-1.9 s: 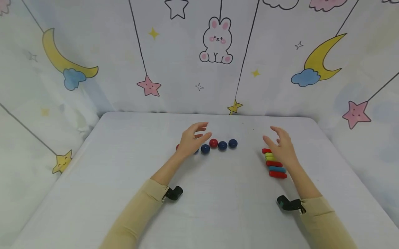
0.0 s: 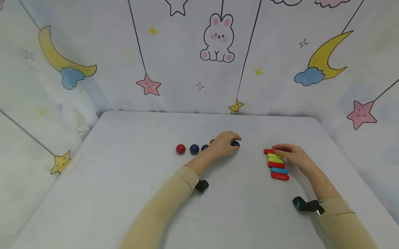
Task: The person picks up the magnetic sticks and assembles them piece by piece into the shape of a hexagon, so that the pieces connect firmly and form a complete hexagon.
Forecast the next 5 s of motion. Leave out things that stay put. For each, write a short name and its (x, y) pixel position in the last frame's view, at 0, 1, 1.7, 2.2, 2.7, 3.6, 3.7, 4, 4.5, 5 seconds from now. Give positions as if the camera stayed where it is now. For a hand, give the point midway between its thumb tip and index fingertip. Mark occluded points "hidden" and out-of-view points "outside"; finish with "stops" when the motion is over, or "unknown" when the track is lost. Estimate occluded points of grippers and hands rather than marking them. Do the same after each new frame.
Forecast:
dark blue magnetic ball: (236, 145) (240, 158) (234, 163) (223, 169) (210, 176) (189, 183) (187, 184) (185, 184) stops
red magnetic stick: (271, 151) (271, 151) (270, 152) (268, 151) (265, 151) (258, 152) (258, 152) (256, 152) (250, 154) (232, 163)
left hand: (241, 143) (245, 158) (238, 164) (226, 171) (213, 178) (192, 185) (191, 185) (189, 186) stops
right hand: (276, 150) (275, 150) (274, 150) (271, 149) (267, 151) (259, 153) (258, 153) (258, 155) (252, 156) (233, 165)

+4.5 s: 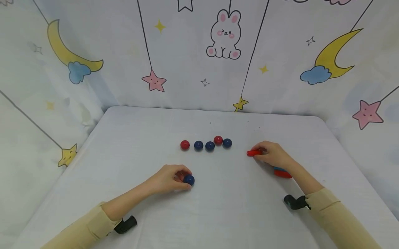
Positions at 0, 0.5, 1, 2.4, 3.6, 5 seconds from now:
red magnetic stick: (254, 152) (236, 160) (220, 169) (201, 179) stops
dark blue magnetic ball: (227, 143) (227, 143) (227, 143) (227, 143) (227, 143) (217, 172)
right hand: (256, 154) (237, 163) (220, 172) (201, 181) (228, 142) (216, 173)

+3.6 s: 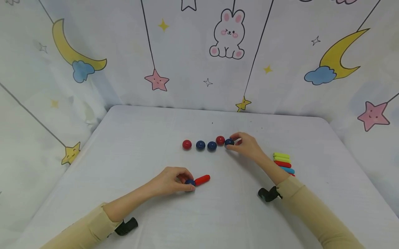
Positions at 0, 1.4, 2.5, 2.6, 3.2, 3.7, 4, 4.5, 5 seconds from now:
dark blue magnetic ball: (190, 184) (190, 185) (191, 189) (192, 189) (184, 190) stops
red magnetic stick: (202, 180) (202, 181) (204, 179) (204, 182) (196, 183) stops
dark blue magnetic ball: (229, 143) (218, 172) (215, 175) (216, 176) (208, 174) stops
yellow-green magnetic stick: (282, 155) (282, 155) (282, 155) (282, 155) (282, 155) (279, 153) (275, 151) (255, 153) (238, 160)
left hand: (194, 186) (194, 186) (212, 179) (215, 179) (208, 177) (205, 177) stops
right hand: (230, 143) (217, 174) (217, 176) (222, 175) (283, 152) (280, 153) (275, 150) (254, 153) (237, 161)

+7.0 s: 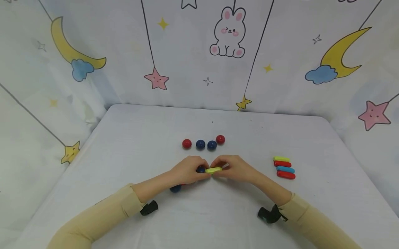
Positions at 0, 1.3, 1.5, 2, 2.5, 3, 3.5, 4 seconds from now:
yellow-green magnetic stick: (213, 170) (210, 171) (209, 171) (209, 171) (207, 169) (205, 169) (198, 170) (196, 169)
red magnetic ball: (221, 140) (223, 147) (223, 153) (222, 164) (219, 167) (213, 168) (208, 170) (206, 170)
right hand: (214, 170) (225, 149) (225, 155) (223, 166) (221, 169) (215, 170) (256, 157) (283, 158)

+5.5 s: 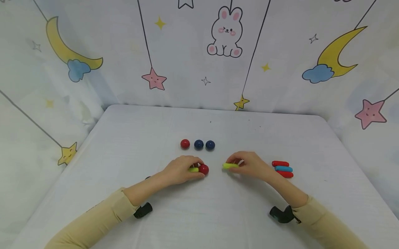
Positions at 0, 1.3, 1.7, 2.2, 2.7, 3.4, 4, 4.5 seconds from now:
yellow-green magnetic stick: (230, 166) (215, 170) (214, 170) (214, 169) (214, 169) (214, 169) (214, 169) (217, 167)
dark blue magnetic ball: (210, 145) (210, 145) (210, 145) (211, 145) (217, 150) (229, 164) (227, 168) (227, 168)
left hand: (205, 172) (212, 172) (211, 172) (211, 172) (211, 171) (211, 171) (212, 171) (226, 170)
right hand: (230, 167) (218, 162) (213, 145) (209, 146) (216, 152) (227, 166) (225, 170) (239, 166)

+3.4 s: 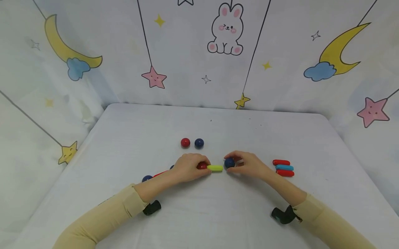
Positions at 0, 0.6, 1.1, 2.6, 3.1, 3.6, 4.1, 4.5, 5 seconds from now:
dark blue magnetic ball: (147, 179) (147, 179) (146, 178) (137, 180) (137, 180) (135, 181) (133, 182) (126, 183) (122, 182)
red magnetic stick: (160, 174) (159, 174) (161, 174) (151, 175) (151, 175) (149, 176) (148, 176) (141, 177) (137, 176)
dark blue magnetic ball: (172, 167) (172, 167) (174, 168) (165, 169) (165, 169) (163, 170) (161, 170) (154, 171) (150, 170)
red magnetic ball: (202, 166) (203, 166) hidden hidden hidden hidden hidden (180, 166) (176, 166)
yellow-green magnetic stick: (214, 168) (214, 168) (217, 166) (208, 168) (208, 167) (206, 168) (207, 168) hidden hidden
dark blue magnetic ball: (229, 163) (228, 167) (227, 167) (219, 168) (219, 168) (217, 169) (215, 168) (209, 167) (205, 167)
red magnetic stick: (281, 163) (281, 163) (281, 163) (263, 160) (238, 168) (231, 169) (228, 169) (222, 169) (218, 169)
left hand: (211, 170) (213, 170) (226, 169) (217, 170) (217, 170) (216, 170) (220, 170) (219, 171) (215, 171)
right hand: (228, 165) (226, 169) (240, 165) (262, 161) (238, 169) (229, 171) (228, 171) (221, 160) (200, 143)

